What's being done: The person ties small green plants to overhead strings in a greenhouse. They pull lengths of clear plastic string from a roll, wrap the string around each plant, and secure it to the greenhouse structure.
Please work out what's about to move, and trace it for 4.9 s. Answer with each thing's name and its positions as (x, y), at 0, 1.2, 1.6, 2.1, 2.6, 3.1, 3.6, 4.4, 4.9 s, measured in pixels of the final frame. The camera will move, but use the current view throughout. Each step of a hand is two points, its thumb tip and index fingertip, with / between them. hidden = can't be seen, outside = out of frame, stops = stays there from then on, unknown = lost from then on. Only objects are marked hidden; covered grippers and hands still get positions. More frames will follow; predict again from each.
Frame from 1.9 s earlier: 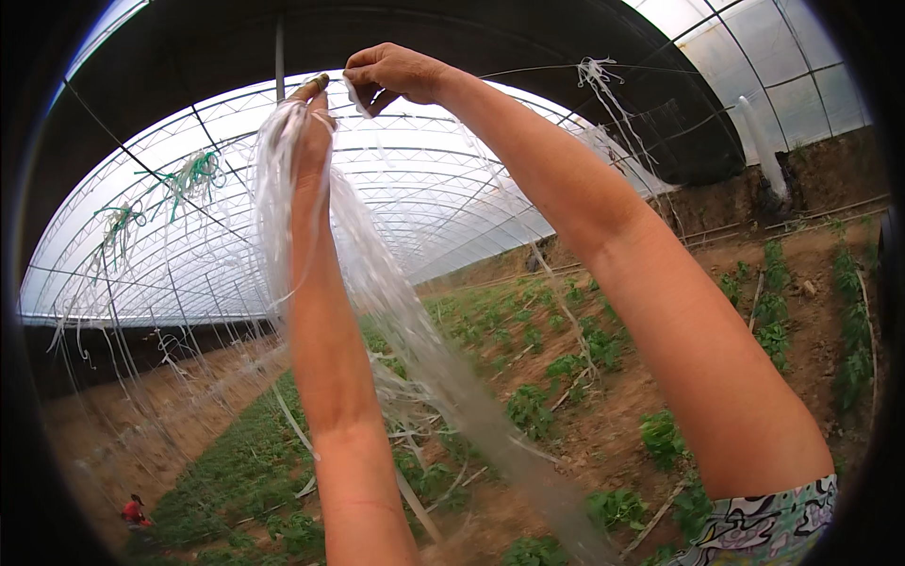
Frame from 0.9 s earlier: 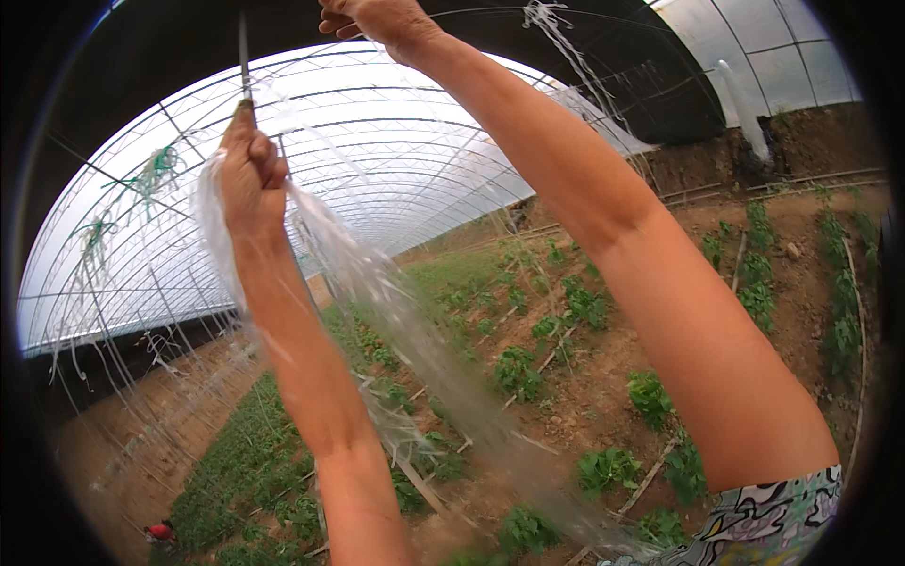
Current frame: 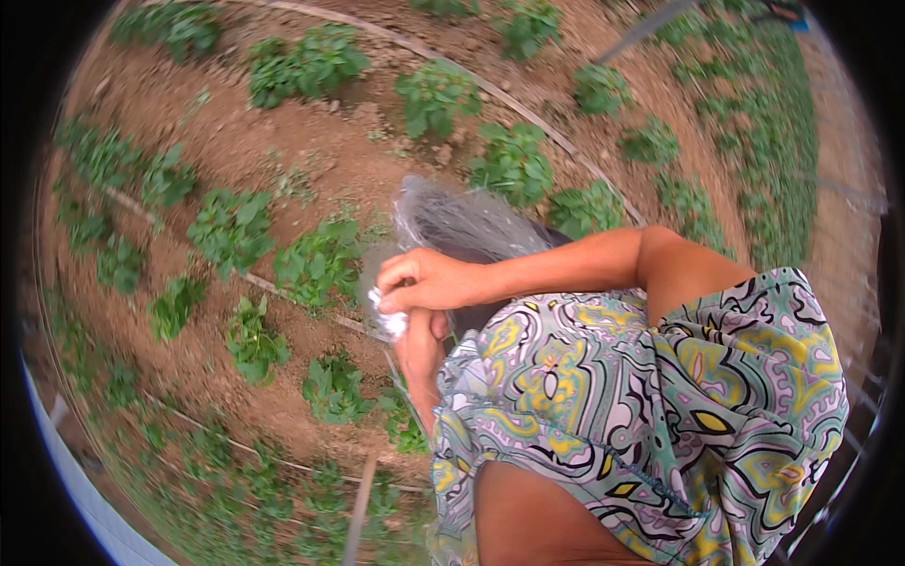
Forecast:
bundle of clear plastic strings: (431, 224) (437, 191) (462, 215) (494, 194) (468, 194) (447, 199) (459, 184) (478, 204) (488, 193)
single clear plastic string: hidden (452, 221) (527, 211) (480, 239) (447, 214) (524, 202) (543, 203) (519, 215) (520, 212)
left hand: (424, 295)/(428, 293) (416, 226)/(432, 239) (358, 203)/(375, 206) (468, 203)/(478, 213) (443, 211)/(440, 211) (485, 180)/(489, 177) (538, 189)/(544, 186) (521, 166)/(527, 167) (530, 177)/(535, 173)
right hand: (382, 307)/(388, 306) (504, 206)/(483, 204) (535, 233)/(518, 239) (486, 239)/(484, 248) (452, 208)/(445, 205) (501, 186)/(494, 189) (540, 196)/(537, 194) (534, 185)/(533, 182) (519, 196)/(521, 198)

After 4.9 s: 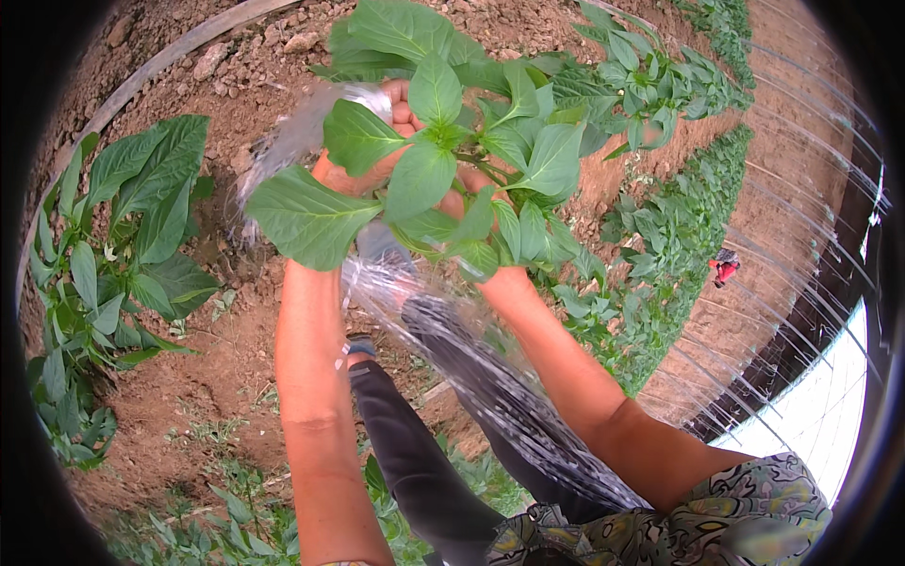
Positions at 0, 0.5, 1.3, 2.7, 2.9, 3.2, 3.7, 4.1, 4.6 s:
single clear plastic string: (492, 260) (500, 280) hidden hidden hidden hidden hidden hidden hidden
left hand: (430, 137)/(432, 106) (347, 110)/(344, 86) unknown
right hand: (449, 202)/(449, 181) (540, 304)/(520, 324) unknown

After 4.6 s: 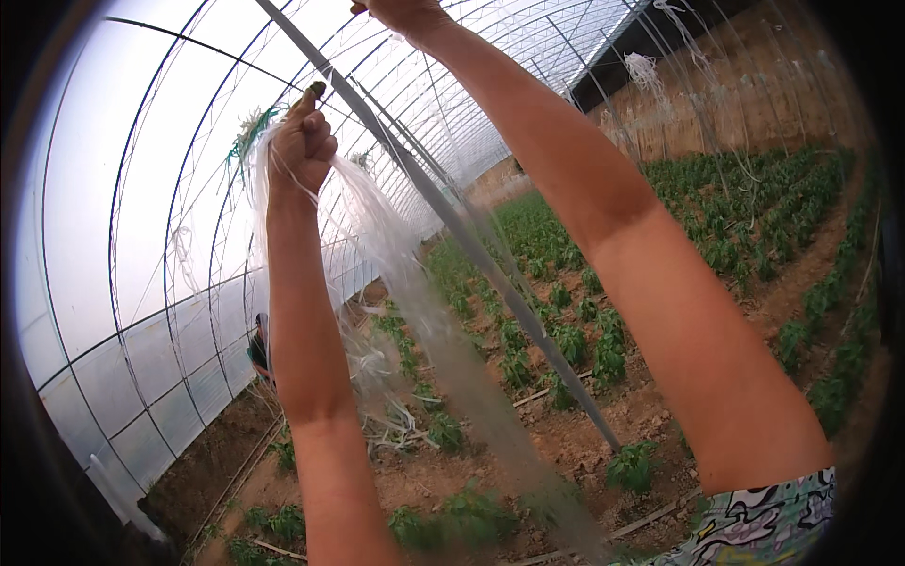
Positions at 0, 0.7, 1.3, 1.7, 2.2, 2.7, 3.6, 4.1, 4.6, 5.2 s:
bundle of clear plastic strings: (385, 241) outside outside outside outside outside outside outside outside outside
left hand: (307, 98)/(318, 90) outside outside outside outside outside outside outside outside outside/(559, 565)

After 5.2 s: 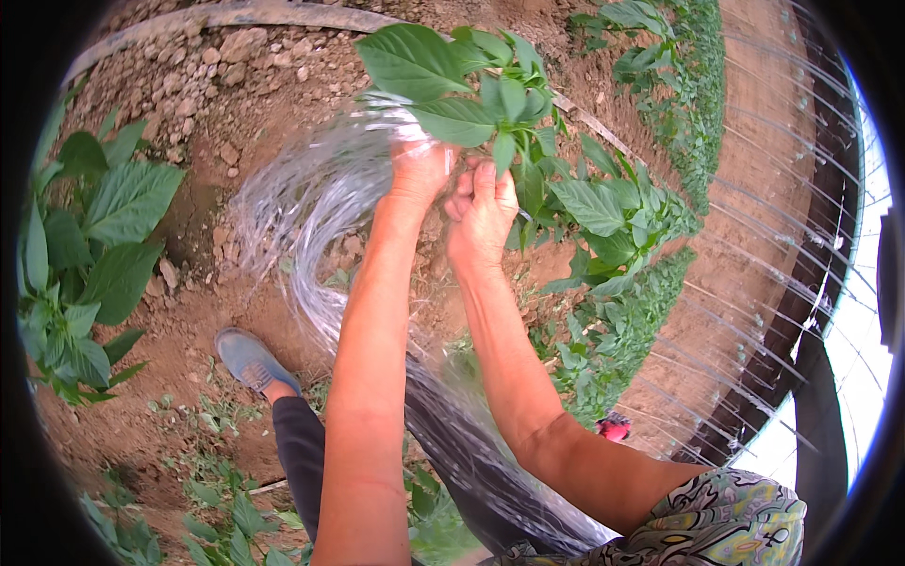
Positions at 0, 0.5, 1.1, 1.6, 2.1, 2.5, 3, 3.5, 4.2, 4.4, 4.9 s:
bundle of clear plastic strings: (311, 248) (301, 222) (358, 309) (366, 315) (364, 324) (398, 414) hidden hidden hidden hidden hidden
single clear plastic string: (488, 167) hidden hidden (438, 240) (443, 288) (655, 507) hidden hidden hidden hidden hidden
left hand: (462, 125)/(461, 108) (416, 130)/(409, 98) (393, 139)/(386, 106) (406, 169)/(405, 132) (378, 149)/(379, 134) (317, 512)/(331, 508) unknown
right hand: (489, 161)/(475, 165) (461, 153)/(456, 136) (442, 149)/(429, 158) (435, 242)/(433, 233) (539, 315)/(514, 316) (752, 396)/(717, 390) unknown

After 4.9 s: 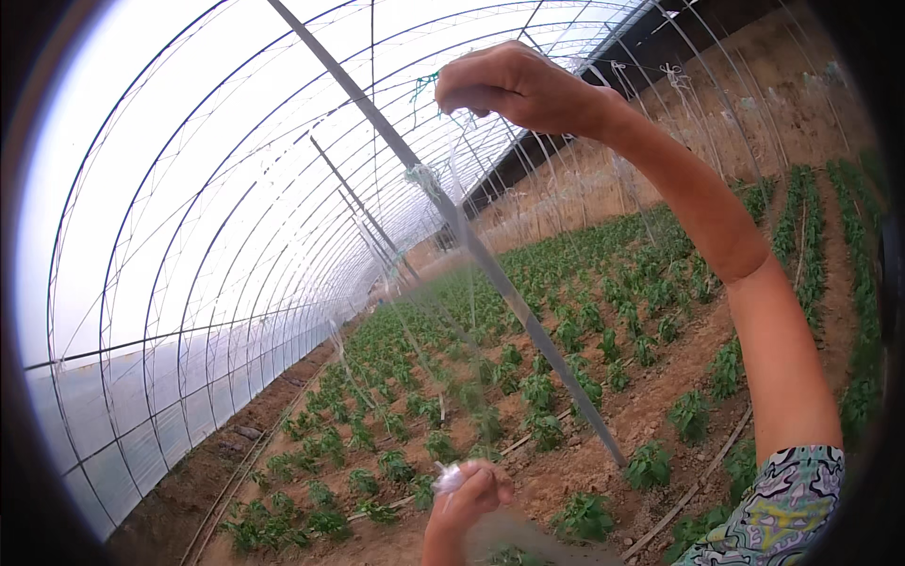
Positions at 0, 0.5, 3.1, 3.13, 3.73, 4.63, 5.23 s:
bundle of clear plastic strings: (495, 535) (431, 312) outside outside hidden outside outside
single clear plastic string: (460, 156) (380, 126) hidden hidden hidden hidden hidden
left hand: (483, 465)/(496, 471) (357, 206)/(368, 199) unknown
right hand: (452, 99)/(448, 102) (361, 73)/(356, 80) unknown

